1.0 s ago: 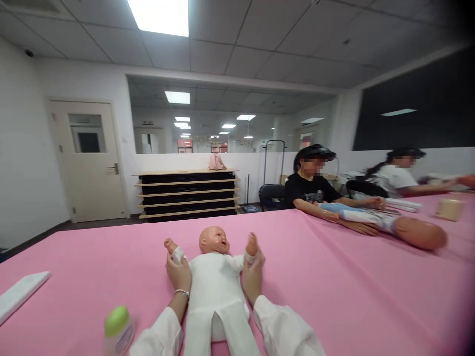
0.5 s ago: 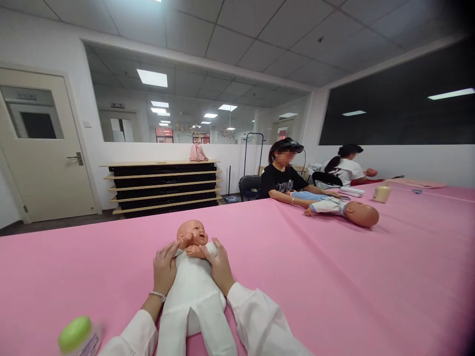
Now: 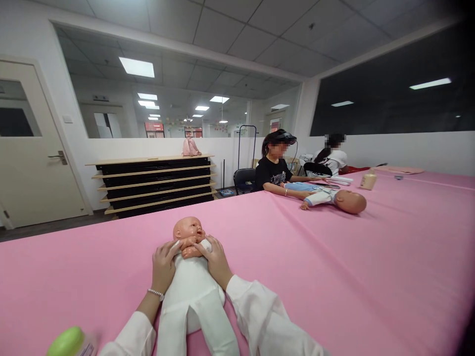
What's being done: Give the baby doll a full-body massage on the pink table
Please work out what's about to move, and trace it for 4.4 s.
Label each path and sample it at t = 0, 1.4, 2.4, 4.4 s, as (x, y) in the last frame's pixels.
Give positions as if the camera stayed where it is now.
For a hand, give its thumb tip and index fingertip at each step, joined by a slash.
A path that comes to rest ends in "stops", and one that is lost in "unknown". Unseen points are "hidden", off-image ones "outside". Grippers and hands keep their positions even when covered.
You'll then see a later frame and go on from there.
left hand: (170, 256)/(181, 243) (152, 260)/(135, 253) (168, 258)/(179, 244) (153, 257)/(138, 248)
right hand: (204, 253)/(195, 245) (220, 242)/(225, 234) (204, 252)/(195, 245) unknown

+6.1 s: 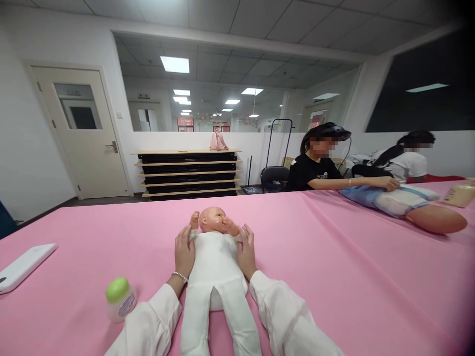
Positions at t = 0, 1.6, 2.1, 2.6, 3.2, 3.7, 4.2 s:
right hand: (240, 241)/(237, 226) (278, 254)/(282, 245) unknown

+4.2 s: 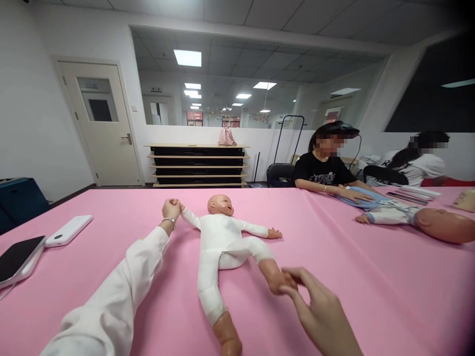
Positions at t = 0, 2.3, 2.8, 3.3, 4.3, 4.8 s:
right hand: (285, 284)/(280, 284) (260, 215)/(257, 215) (231, 202)/(230, 195) (218, 220)/(214, 215) (262, 209)/(267, 206) (215, 226)/(212, 223)

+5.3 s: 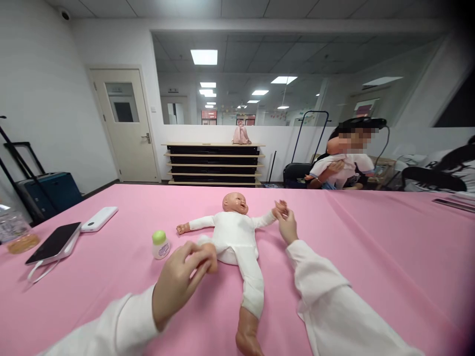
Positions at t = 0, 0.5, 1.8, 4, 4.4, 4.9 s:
left hand: (206, 263)/(215, 260) (215, 337)/(216, 322) (221, 352)/(223, 345) (268, 224)/(271, 219) (186, 229)/(180, 222) (187, 219)/(186, 214)
right hand: (276, 211)/(280, 207) (293, 233)/(296, 231) unknown

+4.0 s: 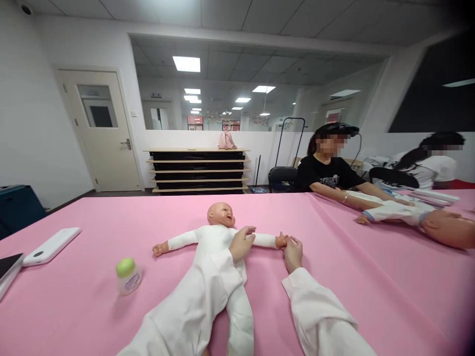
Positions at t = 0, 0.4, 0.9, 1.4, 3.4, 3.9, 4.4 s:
left hand: (253, 235)/(257, 230) (162, 248)/(156, 240) (164, 236)/(163, 230) (170, 227)/(170, 224) unknown

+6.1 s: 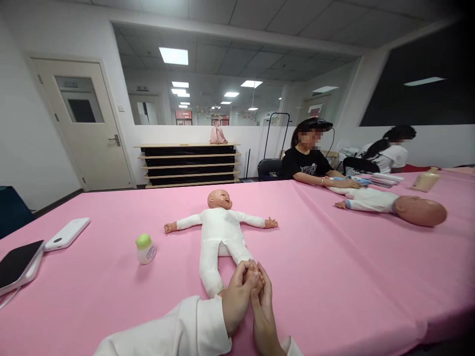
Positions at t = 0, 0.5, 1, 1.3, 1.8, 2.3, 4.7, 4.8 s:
left hand: (256, 268)/(258, 271) (268, 283)/(265, 264) (260, 274)/(263, 264) (267, 287)/(268, 279) (279, 316)/(285, 315) (214, 235)/(221, 224) (194, 217)/(185, 215) (195, 220)/(189, 215)
right hand: (252, 283)/(255, 265) (268, 273)/(262, 255) (262, 270)/(253, 260) (269, 274)/(252, 265) (287, 282)/(280, 276) (277, 260)/(270, 261) (241, 218)/(240, 215) (239, 219)/(241, 216)

